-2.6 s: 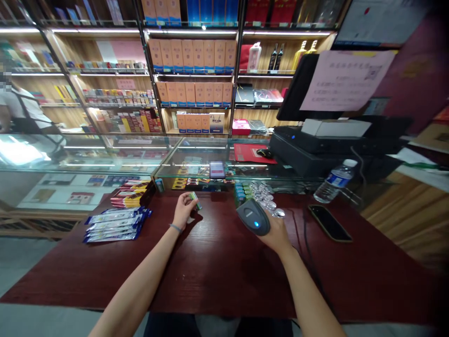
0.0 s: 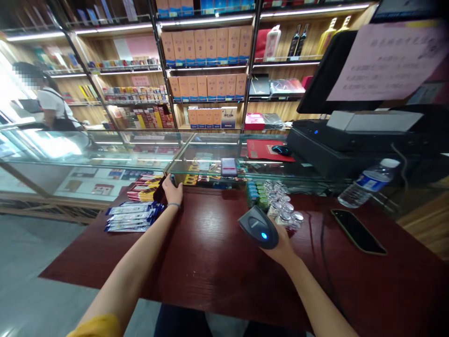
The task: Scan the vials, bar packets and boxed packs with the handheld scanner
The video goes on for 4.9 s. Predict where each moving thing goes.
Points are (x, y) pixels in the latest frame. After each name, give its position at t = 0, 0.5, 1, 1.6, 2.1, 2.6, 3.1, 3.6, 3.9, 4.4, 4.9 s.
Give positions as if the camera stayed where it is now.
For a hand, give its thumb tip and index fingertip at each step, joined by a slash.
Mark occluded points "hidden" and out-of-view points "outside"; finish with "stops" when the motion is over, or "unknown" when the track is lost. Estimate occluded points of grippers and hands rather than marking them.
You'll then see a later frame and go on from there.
gray handheld barcode scanner: (259, 227) (259, 227) (257, 224) (242, 232) (243, 233) (286, 215) (304, 212) (307, 214) (297, 215) (244, 233) (238, 238)
small blue and green boxed pack: (173, 180) (174, 179) (202, 195) (205, 197) (205, 197) (228, 203) (253, 203) stops
left hand: (181, 183)/(171, 174) (178, 182)/(172, 176) (199, 187)/(197, 188) (206, 196)/(203, 186) (205, 195)/(202, 186) (231, 205)/(227, 197) (254, 207)/(249, 200) (255, 209)/(250, 203) (242, 211)/(237, 201) (148, 216)/(148, 211) (93, 219)/(95, 210)
right hand: (258, 236)/(255, 219) (258, 234)/(254, 218) (255, 233)/(255, 215) (251, 244)/(243, 221) (253, 243)/(244, 225) (277, 223)/(283, 209) (286, 220)/(298, 209) (289, 219)/(302, 209) (282, 221)/(292, 211) (240, 244)/(239, 231) (238, 245)/(233, 235)

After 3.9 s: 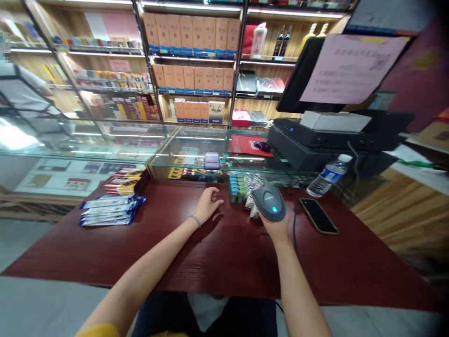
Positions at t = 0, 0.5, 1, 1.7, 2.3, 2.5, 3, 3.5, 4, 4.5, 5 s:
gray handheld barcode scanner: (269, 203) (222, 220) (216, 225) (217, 225) (229, 217) (228, 216) (221, 215) (227, 213) (270, 220) (290, 233) (294, 233)
blue and white bar packet: hidden hidden (92, 210) (96, 211) (152, 184) (175, 183) (182, 185) (181, 185) (215, 207) (239, 222) (253, 225)
left hand: (222, 201)/(218, 193) (128, 208)/(127, 203) (64, 213)/(66, 204) (76, 213)/(78, 212) (167, 185)/(166, 181) (190, 190)/(189, 187) (186, 193)/(188, 189) (185, 192)/(185, 189) (209, 210)/(213, 203) (225, 219)/(232, 215) (241, 224)/(245, 219)
right hand: (256, 209)/(265, 200) (218, 230)/(218, 219) (216, 231)/(212, 222) (217, 232)/(214, 222) (227, 222)/(226, 211) (228, 222)/(227, 208) (226, 224)/(224, 207) (229, 221)/(228, 206) (264, 228)/(271, 213) (284, 240)/(292, 223) (286, 240)/(294, 225)

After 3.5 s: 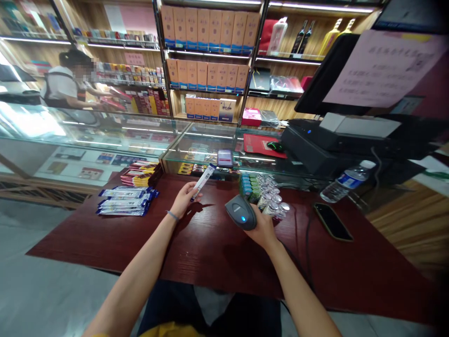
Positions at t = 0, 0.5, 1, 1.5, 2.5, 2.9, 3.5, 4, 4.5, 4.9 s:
gray handheld barcode scanner: (241, 213) (287, 222) (307, 237) (311, 238) (291, 223) (264, 212) (236, 224) (236, 224) (243, 219) (243, 218)
blue and white bar packet: (203, 182) (237, 206) (258, 223) (271, 226) (245, 210) (228, 209) stops
blue and white bar packet: hidden hidden hidden hidden hidden hidden (128, 196) (129, 195) (177, 176) (196, 182)
left hand: (199, 189)/(198, 185) (222, 208)/(226, 201) (237, 218)/(244, 214) (253, 224)/(257, 219) (230, 208)/(234, 201) (179, 194)/(181, 189) (115, 199)/(121, 193) (121, 196)/(124, 194) (178, 178)/(176, 178) (199, 187)/(197, 181)
right hand: (243, 221)/(243, 205) (280, 230)/(287, 215) (300, 244)/(309, 228) (302, 244)/(312, 230) (281, 228)/(290, 213) (258, 218)/(263, 205) (239, 227)/(235, 214) (239, 228)/(235, 215) (244, 223)/(244, 210) (245, 223)/(245, 209)

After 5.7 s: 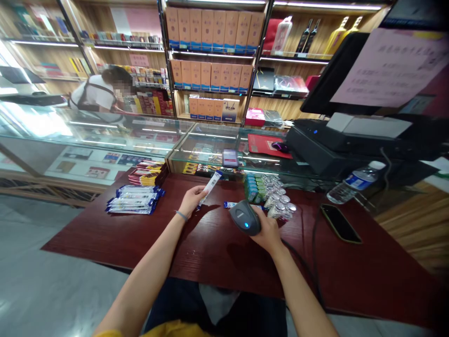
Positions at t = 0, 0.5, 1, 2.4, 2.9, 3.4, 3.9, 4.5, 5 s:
gray handheld barcode scanner: (245, 218) (249, 218) (279, 210) (274, 212) (254, 222) (250, 224) (258, 218) (259, 209) (253, 214)
blue and white bar packet: (209, 188) (209, 187) (238, 203) (238, 207) stops
blue and white bar packet: hidden hidden hidden hidden (137, 201) (137, 200) (145, 175) (227, 188) (226, 188)
left hand: (210, 191)/(209, 188) (210, 190)/(208, 189) (228, 209)/(234, 203) (217, 207)/(222, 201) (132, 203)/(134, 197) (127, 206)/(133, 200) (151, 183)/(154, 180) (230, 194)/(228, 196) (226, 194)/(225, 195)
right hand: (249, 226)/(247, 208) (252, 225)/(250, 208) (270, 214)/(281, 203) (265, 216)/(273, 206) (250, 225)/(251, 214) (247, 226)/(247, 213) (253, 223)/(256, 211) (258, 218)/(263, 203) (253, 224)/(253, 209)

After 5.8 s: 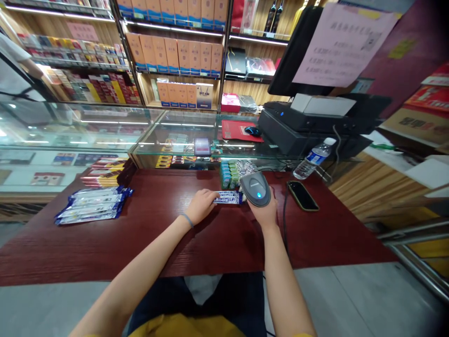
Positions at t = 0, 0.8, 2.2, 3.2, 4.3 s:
gray handheld barcode scanner: (255, 189) (256, 189) (225, 207) (225, 209) (226, 204)
blue and white bar packet: (224, 196) (226, 194) (211, 193) stops
blue and white bar packet: hidden hidden (81, 212) (73, 202) (189, 180)
left hand: (215, 203)/(219, 199) (216, 198)/(220, 198) (110, 212)/(115, 204) (85, 202)/(86, 196) (191, 188)/(191, 183)
right hand: (248, 196)/(256, 187) (248, 196)/(258, 186) (222, 213)/(220, 201) (223, 215)/(221, 204) (228, 212)/(225, 197)

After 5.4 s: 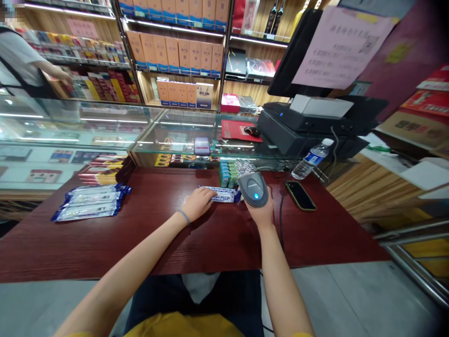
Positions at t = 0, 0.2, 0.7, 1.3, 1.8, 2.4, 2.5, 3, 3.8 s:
gray handheld barcode scanner: (253, 189) (254, 189) (254, 190) (255, 190) (253, 190) (216, 209) (211, 213) (212, 213) (230, 200)
blue and white bar packet: (220, 193) (224, 193) (224, 192) (225, 192) (224, 193) (205, 196) stops
blue and white bar packet: hidden hidden hidden hidden hidden (88, 202) (88, 202) (90, 209) (185, 174)
left hand: (211, 201)/(217, 197) (216, 200)/(220, 195) (217, 200)/(220, 195) (217, 199)/(222, 193) (217, 200)/(220, 193) (146, 209)/(150, 200) (127, 212)/(131, 202) (90, 219)/(99, 207) (191, 185)/(188, 172)
right hand: (244, 196)/(255, 186) (245, 195)/(256, 186) (246, 195)/(257, 185) (245, 195)/(257, 185) (244, 195)/(254, 186) (217, 218)/(213, 200) (214, 222)/(208, 205) (215, 222)/(209, 205) (229, 209)/(229, 194)

